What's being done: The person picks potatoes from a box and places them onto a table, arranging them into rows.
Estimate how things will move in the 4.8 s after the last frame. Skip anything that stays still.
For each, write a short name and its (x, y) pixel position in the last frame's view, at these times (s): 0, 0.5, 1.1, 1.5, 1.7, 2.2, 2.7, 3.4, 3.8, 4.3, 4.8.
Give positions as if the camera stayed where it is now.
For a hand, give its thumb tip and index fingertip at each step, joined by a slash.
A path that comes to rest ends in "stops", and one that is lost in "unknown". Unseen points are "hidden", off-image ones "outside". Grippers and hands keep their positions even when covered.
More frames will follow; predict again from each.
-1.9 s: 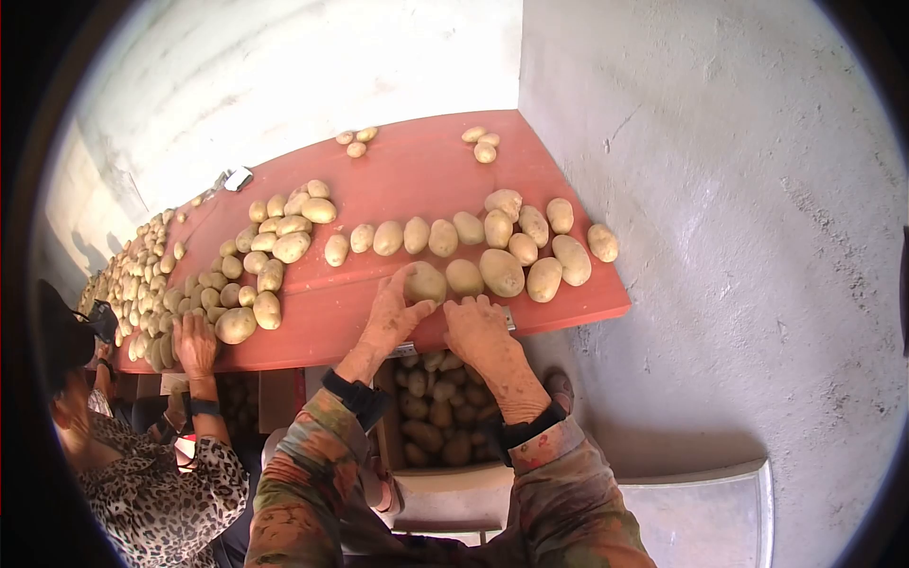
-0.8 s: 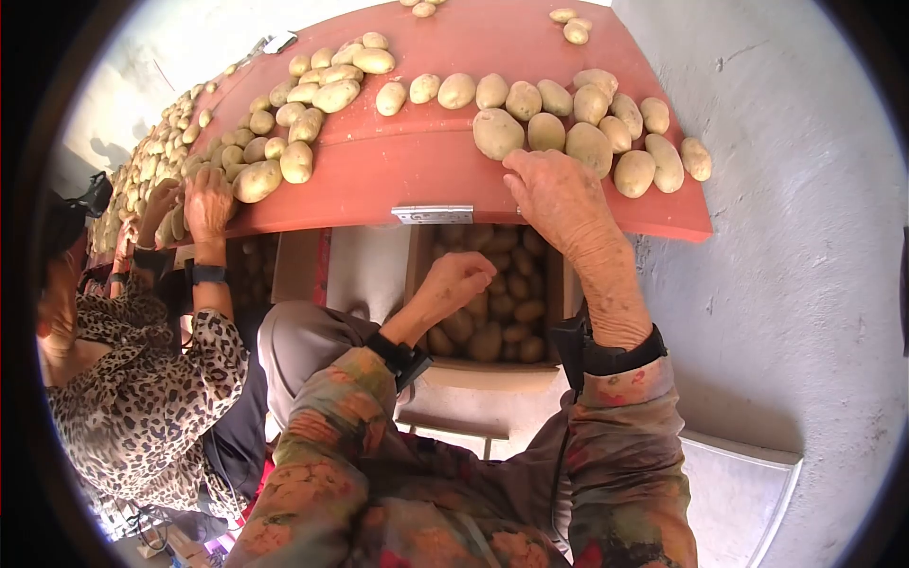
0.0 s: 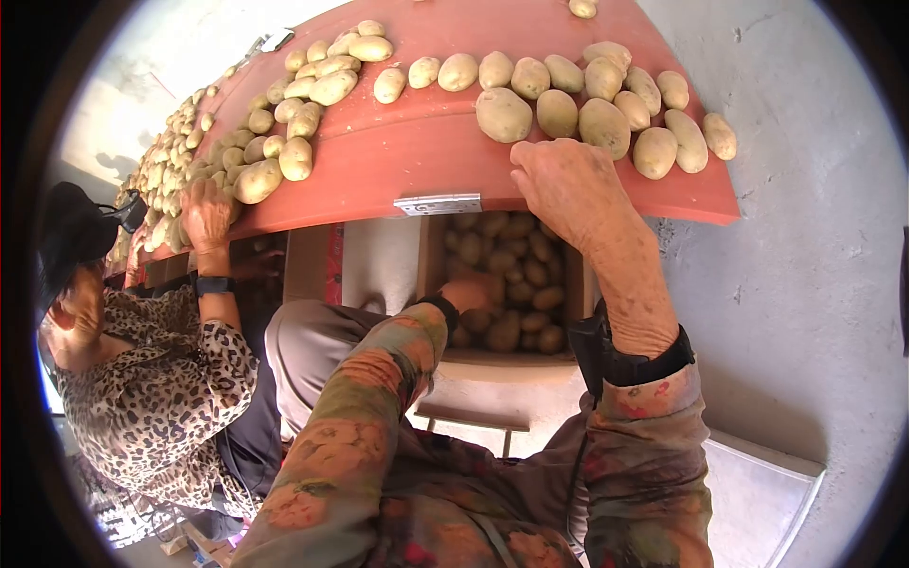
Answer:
large long potato: hidden hidden hidden hidden hidden hidden hidden (434, 205) (439, 121) (455, 116) (458, 105)
left hand: (489, 306)/(486, 292) (491, 305)/(491, 297) (488, 314)/(491, 307) (481, 322)/(486, 316) (479, 329)/(483, 324) (478, 336)/(482, 330) (498, 330)/(512, 301) (388, 211)/(444, 162) (456, 128)/(418, 80) (460, 150)/(432, 87) (461, 136)/(432, 81)
right hand: (524, 171)/(537, 171) (526, 172)/(539, 174) (510, 187)/(506, 181) (510, 192)/(506, 188) (512, 193)/(507, 193) (512, 191)/(509, 192) (502, 191)/(515, 185) (556, 171)/(565, 170) (542, 175)/(552, 172) (530, 185)/(543, 181) (533, 186)/(544, 181)

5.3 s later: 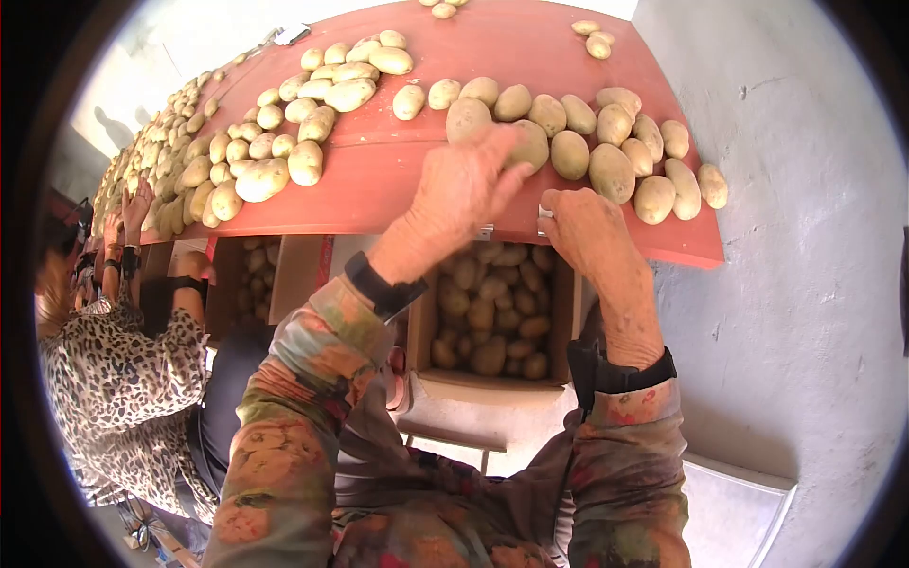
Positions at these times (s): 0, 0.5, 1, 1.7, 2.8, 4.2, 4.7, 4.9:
oval yellow potato: hidden hidden hidden hidden hidden (531, 340) (445, 170) (417, 130)
left hand: (521, 178)/(512, 138) (559, 330)/(545, 321) (531, 368)/(542, 351) (544, 365)/(546, 365) (532, 356)/(536, 356) (515, 366)/(534, 322) (435, 205)/(437, 155) (419, 148)/(406, 120)
right hand: (550, 218)/(560, 217) (567, 218)/(577, 220) (568, 217)/(578, 216) (556, 220)/(568, 217) (545, 228)/(555, 222) (560, 231)/(569, 223) stops

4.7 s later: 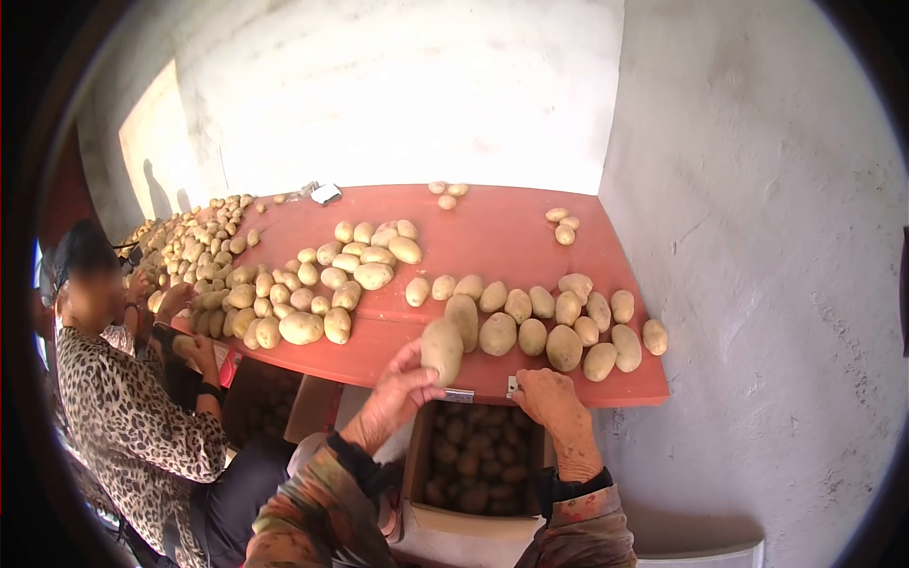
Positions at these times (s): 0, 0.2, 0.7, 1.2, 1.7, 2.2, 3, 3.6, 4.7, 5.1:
oval yellow potato: (442, 351) (424, 318) stops
large plump potato: hidden hidden hidden hidden hidden hidden hidden hidden (458, 369) (394, 319)
left hand: (435, 374)/(438, 341) (426, 334)/(417, 310) (428, 328)/(426, 311) (424, 319)/(414, 302) (364, 287)/(378, 278) (341, 286)/(353, 281) (353, 289)/(363, 284) (351, 292)/(361, 289) (433, 390)/(448, 343) (398, 321)/(376, 304)
right hand: (517, 394)/(527, 388) (517, 393)/(527, 387) (514, 388)/(521, 382) (468, 409)/(473, 408) (464, 450)/(466, 442) (477, 482)/(478, 481) (461, 486)/(468, 483) (459, 486)/(464, 479) (456, 360)/(460, 346) (438, 387)/(436, 382)

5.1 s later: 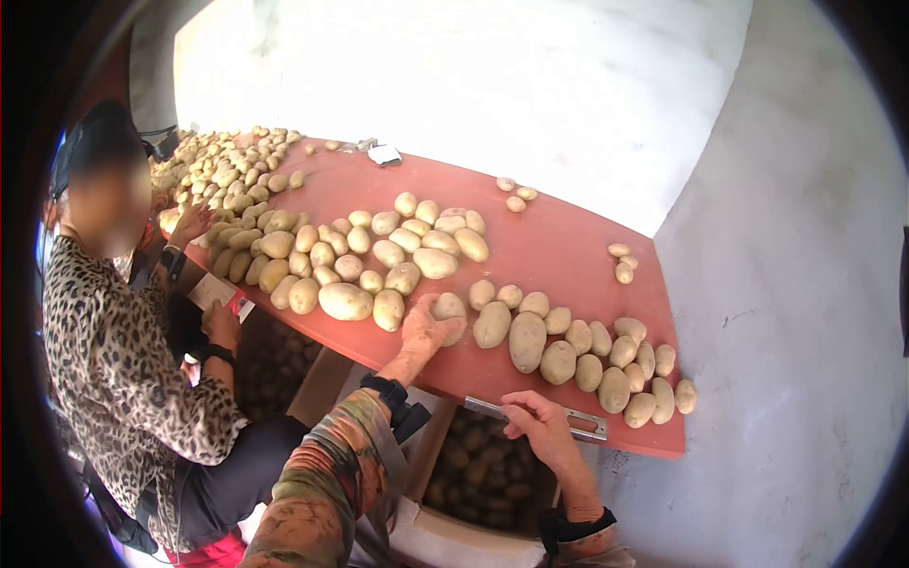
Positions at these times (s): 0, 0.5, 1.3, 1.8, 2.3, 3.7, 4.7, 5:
large plump potato: (449, 317) (440, 305) (438, 300) (443, 319) stops
left hand: (464, 324)/(440, 298) (451, 323)/(444, 285) (456, 320)/(454, 284) (493, 328)/(487, 297) (494, 330)/(488, 302) (527, 374)/(532, 365) (520, 372)/(522, 365) (505, 352)/(508, 343)
right hand: (510, 409)/(504, 402) (484, 438)/(484, 432) (498, 450)/(500, 441) (519, 478)/(523, 472) (506, 483)/(508, 461) (477, 455)/(462, 431) (471, 478)/(467, 450) (462, 483)/(452, 446)

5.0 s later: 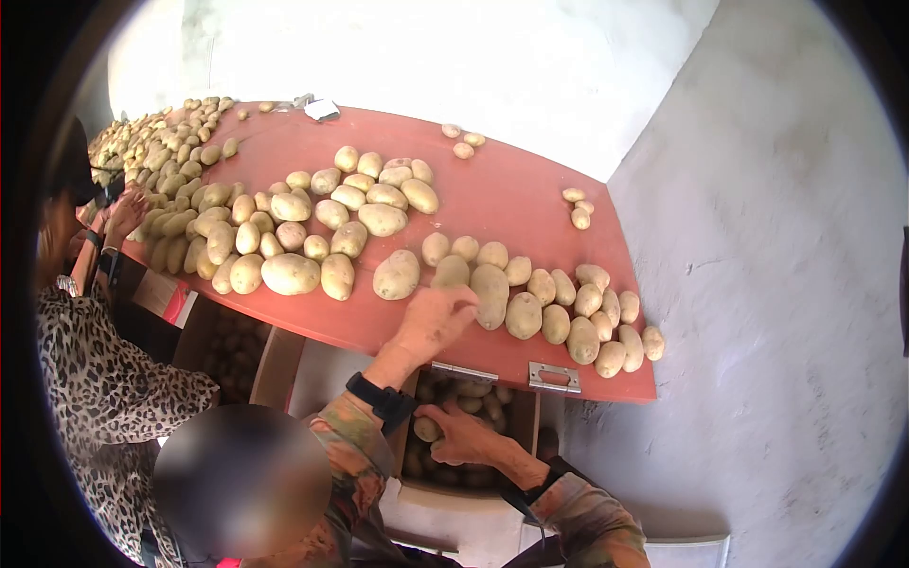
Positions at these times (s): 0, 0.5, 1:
pair of yellow potatoes: (430, 430) (466, 314) (439, 271)
left hand: (470, 311)/(471, 301) (394, 254)/(394, 244) (384, 259)/(378, 252)
right hand: (440, 456)/(424, 417) (454, 334)/(461, 272) (438, 282)/(432, 236)

